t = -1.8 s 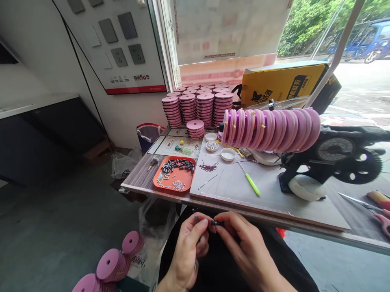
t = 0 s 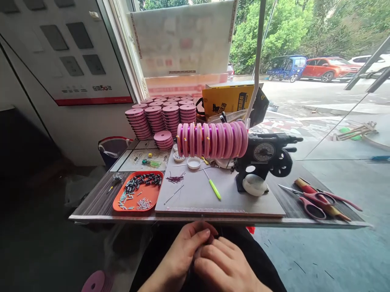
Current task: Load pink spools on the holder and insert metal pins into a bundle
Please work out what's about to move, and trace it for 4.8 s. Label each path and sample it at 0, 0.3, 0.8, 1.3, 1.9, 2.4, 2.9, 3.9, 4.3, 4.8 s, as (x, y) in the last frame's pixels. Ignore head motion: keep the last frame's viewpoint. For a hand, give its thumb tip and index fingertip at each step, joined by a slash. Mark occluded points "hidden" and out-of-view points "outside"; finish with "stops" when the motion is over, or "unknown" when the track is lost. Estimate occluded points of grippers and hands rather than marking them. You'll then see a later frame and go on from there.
bundle of thin metal pins: hidden hidden hidden (206, 190) (209, 190) (212, 176) (212, 174) (164, 244) (151, 247) (169, 286)
small black connector: hidden (209, 241) (212, 248) (245, 184) (233, 177) (230, 177) (231, 178) hidden hidden hidden
left hand: (213, 232)/(215, 236) (214, 256)/(210, 260) (222, 277)/(203, 276) (227, 191)/(220, 193) (229, 186)/(223, 184) (236, 182)/(227, 179) (232, 182)/(228, 180) (195, 253)/(176, 236) (180, 243)/(167, 235) (178, 242)/(181, 247)
right hand: (201, 260)/(196, 270) (209, 259)/(212, 273) (218, 271)/(211, 270) (245, 194)/(240, 186) (238, 179)/(233, 182) (237, 182)/(230, 181) (236, 183)/(230, 177) (201, 261)/(181, 247) (181, 256)/(181, 260) (195, 255)/(191, 261)

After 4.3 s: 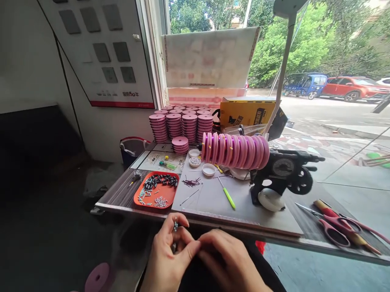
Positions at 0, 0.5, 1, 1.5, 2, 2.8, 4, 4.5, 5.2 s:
bundle of thin metal pins: (175, 235) (185, 276) (180, 278) (176, 268) (175, 271) (184, 264) (180, 276) (185, 277) (181, 268)
left hand: (201, 236)/(188, 228) (195, 238)/(196, 243) (193, 241)/(189, 248) (191, 243)/(189, 248) (190, 243)/(187, 249) (193, 242)/(197, 255) (189, 236)/(186, 247) (187, 241)/(188, 248) (184, 236)/(188, 254)
right hand: (201, 249)/(200, 253) (213, 251)/(209, 255) (210, 259)/(205, 264) (208, 259)/(204, 267) (208, 258)/(204, 266) (205, 251)/(200, 251) (205, 254)/(199, 262) (207, 246)/(203, 254) (201, 252)/(198, 253)

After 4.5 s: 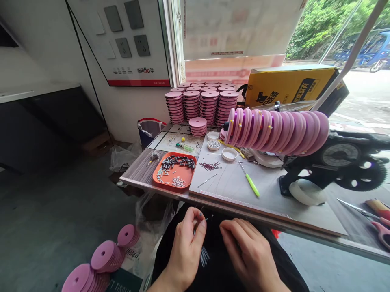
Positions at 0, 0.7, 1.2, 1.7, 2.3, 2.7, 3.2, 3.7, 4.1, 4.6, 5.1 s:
bundle of thin metal pins: (202, 250) (200, 243) (190, 236) (194, 240) (232, 198) (191, 246) (204, 241) (212, 245) (210, 251) (209, 251) (208, 229)
left hand: (204, 219)/(205, 225) (202, 215)/(205, 231) (214, 230)/(210, 228) (218, 247)/(206, 252) (258, 203)/(256, 202) (214, 264)/(207, 266) (203, 238)/(214, 233) (221, 235)/(230, 226) (219, 220)/(219, 227) (219, 217)/(215, 230) (221, 221)/(219, 231)
right hand: (227, 227)/(221, 234) (220, 232)/(216, 232) (223, 232)/(219, 238) (276, 191)/(264, 192) (264, 235)/(241, 220) (224, 251)/(222, 256) (338, 199)/(339, 199) (320, 193)/(319, 199) (239, 231)/(240, 241) (237, 230)/(238, 242) (234, 227)/(234, 229)

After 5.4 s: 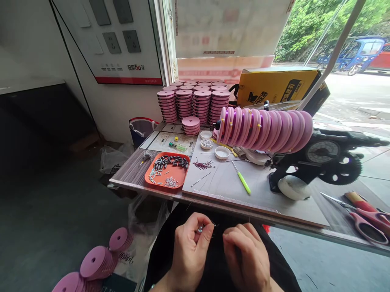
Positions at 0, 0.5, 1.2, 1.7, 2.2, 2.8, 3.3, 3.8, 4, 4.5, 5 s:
bundle of thin metal pins: (199, 231) (197, 231) (194, 233) (184, 231) (187, 248) (192, 247) (193, 235) (194, 248) (194, 248) (190, 238) (192, 233)
thin wire strand: (216, 226) (217, 227) hidden hidden hidden (210, 232) (208, 232) (207, 232) (206, 232) (202, 229) (197, 226)
left hand: (212, 223)/(213, 232) (213, 222)/(212, 231) (185, 201)/(187, 224) (185, 204)/(187, 231) (199, 214)/(196, 221) (197, 217)/(195, 224) (197, 224)/(199, 226) (195, 220)/(197, 227) (195, 220)/(196, 230) (198, 225)/(200, 234) (203, 228)/(209, 232)
right hand: (229, 237)/(224, 244) (227, 231)/(228, 247) (217, 230)/(213, 232) (216, 232)/(212, 236) (222, 230)/(217, 234) (220, 236)/(217, 244) (218, 227)/(214, 237) (217, 237)/(214, 246) (217, 237)/(214, 246) (217, 226)/(213, 236) (214, 229)/(209, 223)

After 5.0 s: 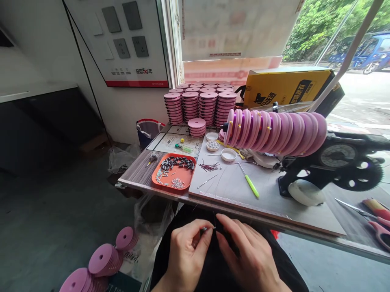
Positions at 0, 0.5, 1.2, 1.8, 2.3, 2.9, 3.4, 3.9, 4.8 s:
bundle of thin metal pins: (200, 234) (191, 234) (177, 233) (178, 230) stops
left hand: (211, 229)/(217, 234) (169, 175)/(169, 182) (202, 215)/(194, 210) stops
right hand: (223, 231)/(217, 224) (222, 237)/(217, 246) (223, 240)/(216, 245) (219, 238)/(214, 244) (221, 237)/(215, 244) (222, 239)/(216, 244) (223, 236)/(217, 241) stops

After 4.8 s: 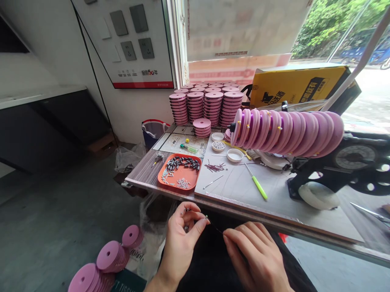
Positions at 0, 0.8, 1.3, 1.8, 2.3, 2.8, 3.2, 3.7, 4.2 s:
bundle of thin metal pins: (186, 228) (200, 231) (196, 230) (201, 234) (194, 228) (187, 229) (188, 230) (190, 234) (191, 233)
small silver bead: (207, 217) (222, 225) (217, 223) (221, 231) (212, 222) (203, 217) (206, 218) stops
left hand: (206, 217)/(199, 212) (218, 226)/(217, 222) (218, 226)/(212, 218) (226, 235)/(220, 233) (217, 224)/(210, 225) (208, 217)/(201, 220) (210, 220)/(204, 223) (210, 222)/(205, 227) (211, 222)/(204, 228)
right hand: (231, 237)/(225, 241) (229, 234)/(226, 225) (285, 242)/(277, 242) (288, 221)/(276, 218) (275, 225)/(262, 229) (228, 235)/(224, 243) (228, 234)/(222, 239) (226, 228)/(223, 237) (224, 227)/(222, 236)

